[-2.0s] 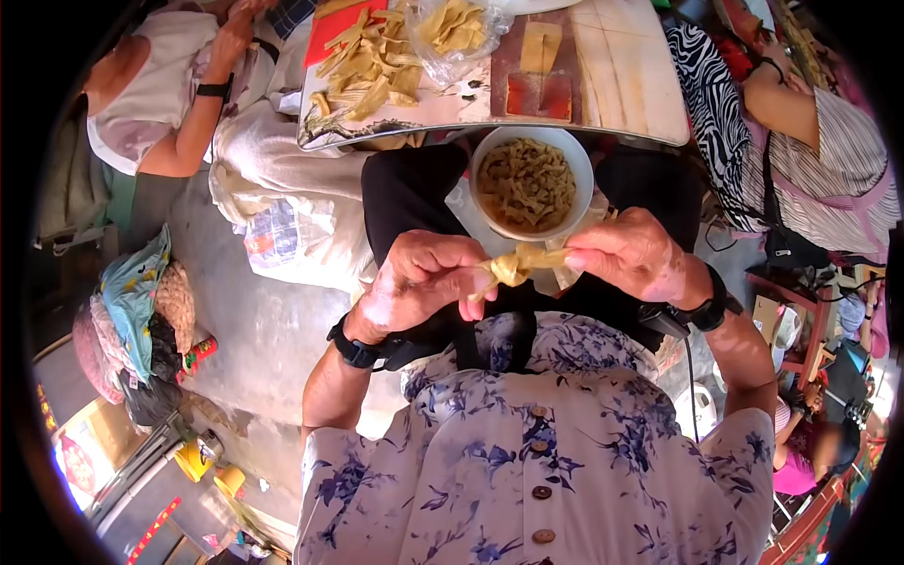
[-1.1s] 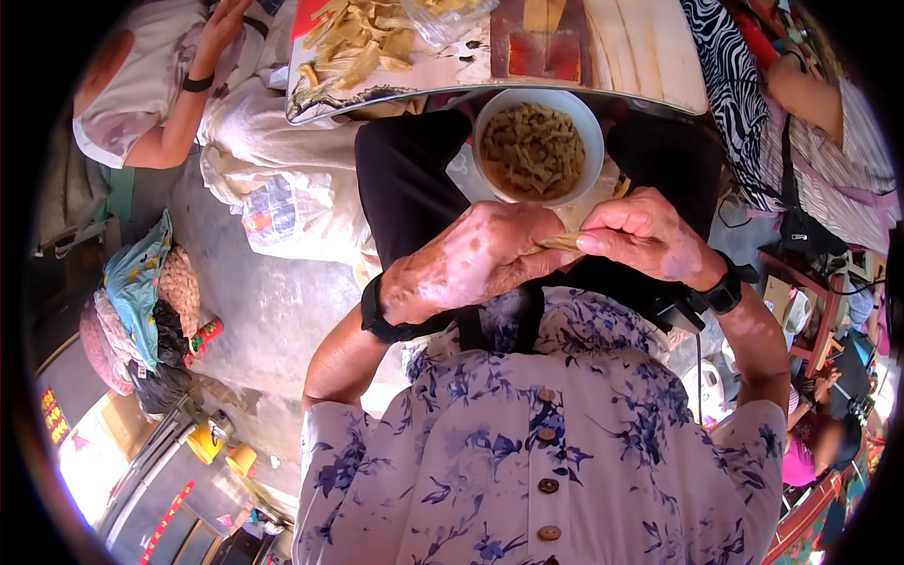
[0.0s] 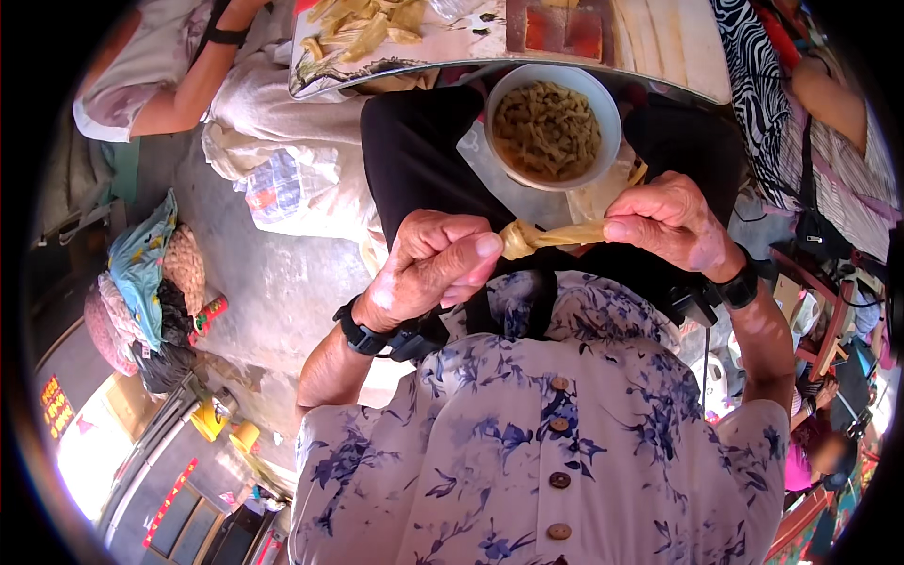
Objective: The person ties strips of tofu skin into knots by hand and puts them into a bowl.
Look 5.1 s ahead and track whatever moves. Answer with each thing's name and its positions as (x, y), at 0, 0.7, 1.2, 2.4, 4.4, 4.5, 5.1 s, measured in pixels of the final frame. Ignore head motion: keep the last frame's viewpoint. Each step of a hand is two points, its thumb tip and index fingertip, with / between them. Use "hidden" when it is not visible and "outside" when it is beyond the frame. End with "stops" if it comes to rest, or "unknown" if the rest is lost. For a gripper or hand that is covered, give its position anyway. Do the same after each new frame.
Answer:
yellow tofu skin strip: (545, 237) (570, 243) (571, 49) (584, 93) hidden hidden hidden
left hand: (490, 231)/(459, 277) (541, 252)/(532, 245) (549, 41)/(545, 41) (590, 105)/(595, 80) (374, 12)/outside (368, 27)/(361, 9) (385, 117)/(393, 106)
right hand: (606, 233)/(615, 229) (603, 248)/(609, 241) (604, 55)/(605, 62) (605, 93)/(601, 116) (708, 128)/(692, 119) (731, 133)/(716, 124) (633, 203)/(626, 195)

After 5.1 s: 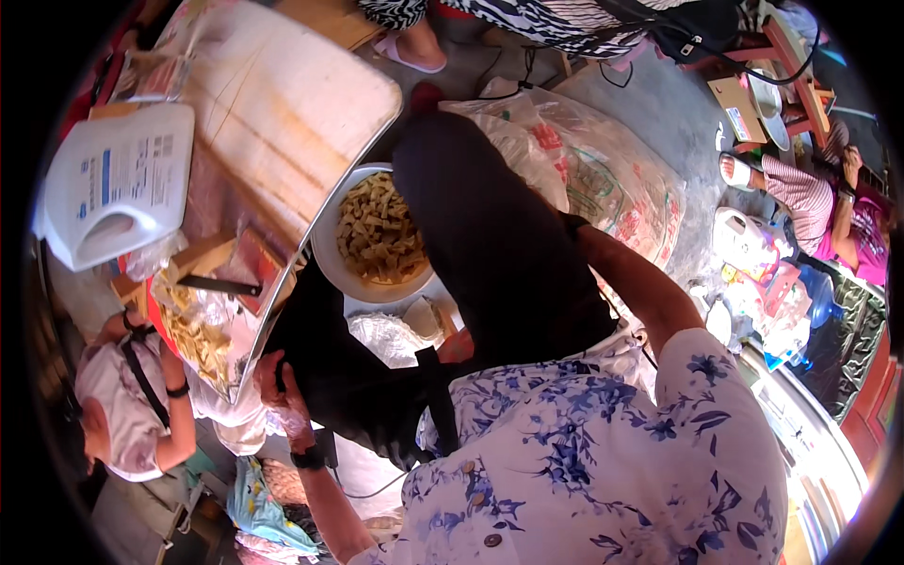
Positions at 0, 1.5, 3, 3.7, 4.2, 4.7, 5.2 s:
long yellow tofu skin strip: hidden hidden (338, 421) (382, 362) (393, 401) (391, 412) (377, 422)
left hand: (283, 364)/(280, 353) (357, 344)/(355, 317) outside (476, 396)/(471, 396) (393, 404)/(382, 384) (396, 416)/(387, 414) (355, 454)/(354, 444)
right hand: (509, 192)/(499, 189) (522, 234)/(504, 215) (538, 204)/(522, 195) (416, 381)/(417, 372) (416, 408)/(404, 400) (409, 413)/(418, 398) (410, 405)/(425, 382)

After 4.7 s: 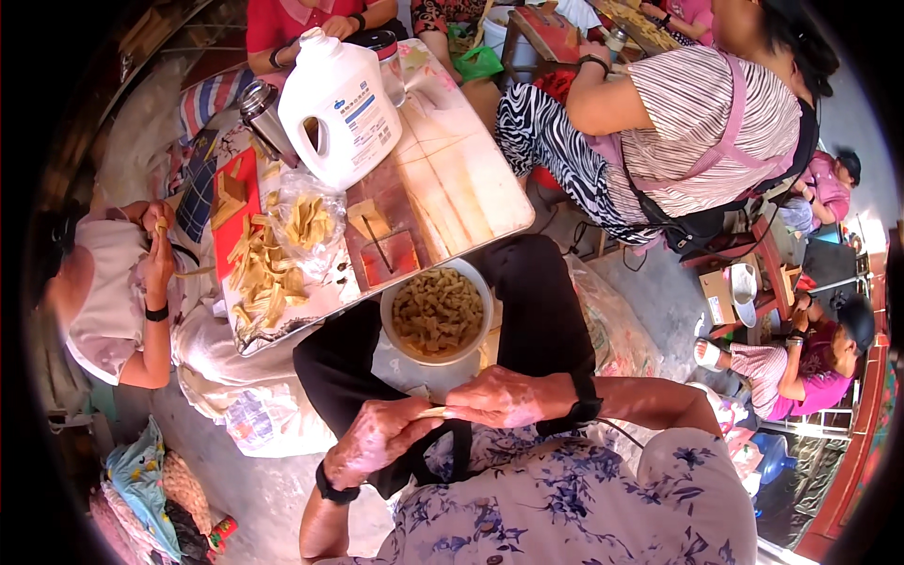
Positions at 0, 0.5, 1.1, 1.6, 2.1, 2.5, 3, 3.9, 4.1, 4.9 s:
long yellow tofu skin strip: (435, 411) (416, 417) (425, 428) (369, 370) (415, 375) (409, 363) (405, 378) (398, 380) (404, 365) (417, 369)
left hand: (435, 418)/(428, 414) (374, 443)/(370, 439) (400, 442)/(391, 444) (367, 389)/(377, 372) (421, 395)/(419, 386) (418, 397)/(407, 389) (392, 383)/(385, 363) (390, 386)/(393, 365) (398, 369)/(406, 357) (408, 370)/(426, 373)
right hand: (455, 413)/(466, 404) (461, 404)/(475, 394) (451, 416)/(463, 408) (388, 387)/(387, 380) (415, 387)/(429, 398) (416, 371)/(424, 386) (412, 386)/(420, 383) (408, 394)/(419, 388) (415, 375)/(430, 374) (436, 371)/(431, 351)

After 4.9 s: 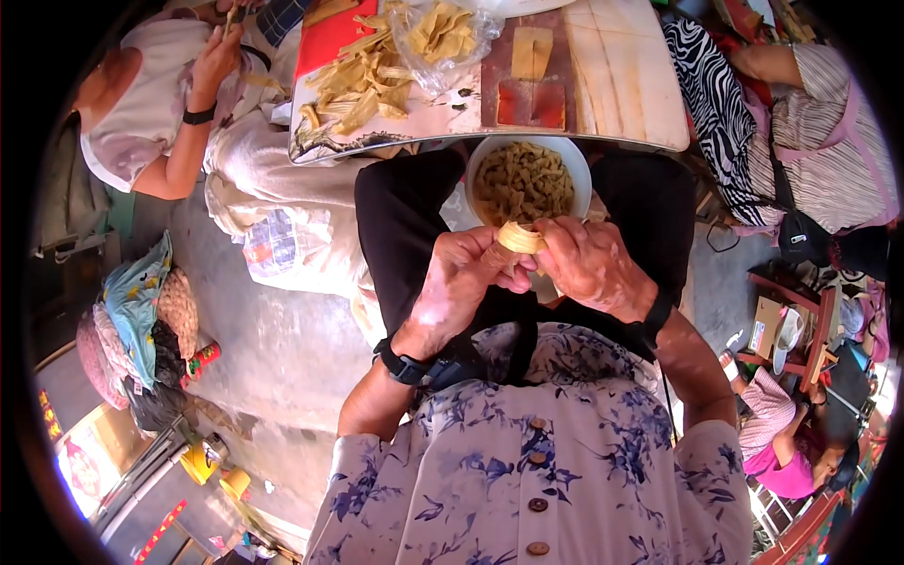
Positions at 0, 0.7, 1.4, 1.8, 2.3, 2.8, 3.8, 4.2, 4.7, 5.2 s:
long yellow tofu skin strip: (520, 239) (529, 258) (541, 255) (533, 238) (540, 104) (572, 106) (491, 282) (507, 312) (385, 207) (486, 231)
left hand: (514, 235)/(530, 248) (494, 266)/(492, 272) (554, 275)/(558, 235) (488, 231)/(483, 230) (510, 97)/(510, 103) (492, 87)/(484, 93) (463, 281)/(472, 268) (491, 321)/(489, 313) (306, 210)/(344, 200) (484, 272)/(498, 245)
right hand: (536, 250)/(545, 225) (565, 267)/(563, 236) (571, 266)/(567, 251) (572, 246)/(576, 241) (566, 107)/(570, 113) (580, 98)/(581, 103) (516, 295)/(527, 291) (523, 315)/(535, 312) (436, 242)/(437, 235) (496, 246)/(498, 270)

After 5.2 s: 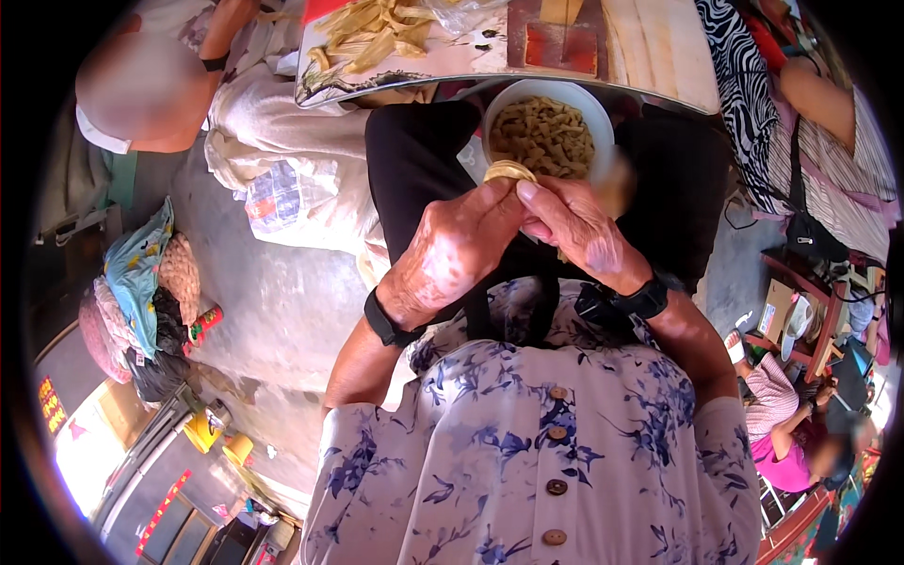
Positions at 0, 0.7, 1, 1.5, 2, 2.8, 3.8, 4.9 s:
long yellow tofu skin strip: (508, 174) (506, 189) (516, 189) (520, 201) (543, 202) (548, 211) (544, 65) (572, 158)
left hand: (505, 220)/(522, 190) (482, 177)/(481, 152) (518, 205)/(525, 178) (507, 204)/(528, 200) (543, 214)/(547, 214) (535, 227)/(535, 183) (508, 58)/(502, 67) (565, 152)/(564, 129)
right hand: (520, 190)/(519, 218) (517, 192)/(513, 207) (524, 201)/(527, 211) (533, 210)/(517, 201) (553, 207)/(562, 176) (581, 224)/(586, 199) (579, 70)/(584, 78) (578, 163)/(590, 173)

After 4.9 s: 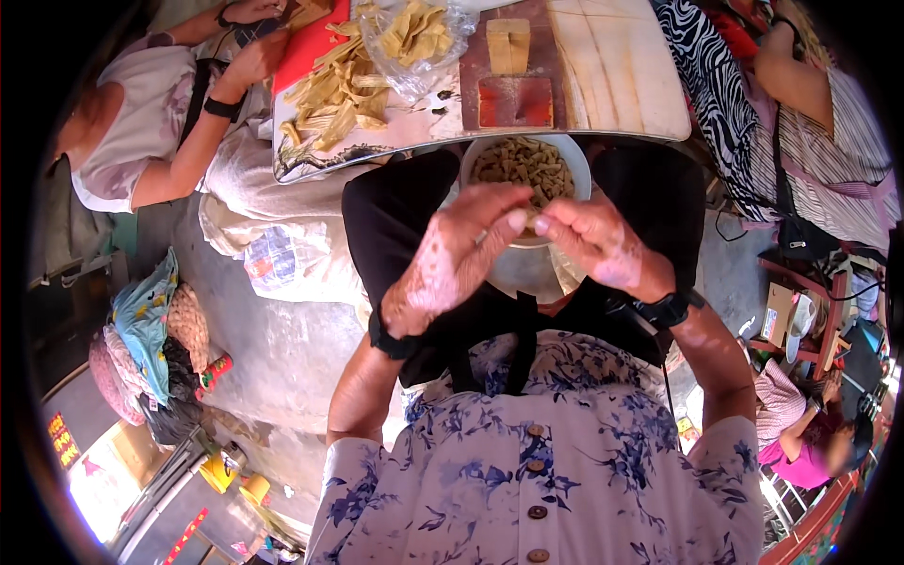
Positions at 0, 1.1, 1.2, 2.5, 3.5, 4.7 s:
long yellow tofu skin strip: (533, 219) (477, 311) (467, 307) (496, 234) (484, 249) (507, 273)
left hand: (523, 218)/(523, 190) (436, 313)/(431, 312) (422, 307)/(418, 309) (469, 266)/(459, 246) (479, 257)/(495, 245) (463, 282)/(475, 294)
right hand: (539, 224)/(554, 230) (508, 308)/(518, 303) (502, 306)/(512, 300) (509, 227)/(490, 236) (496, 258)/(502, 263) (556, 268)/(554, 251)

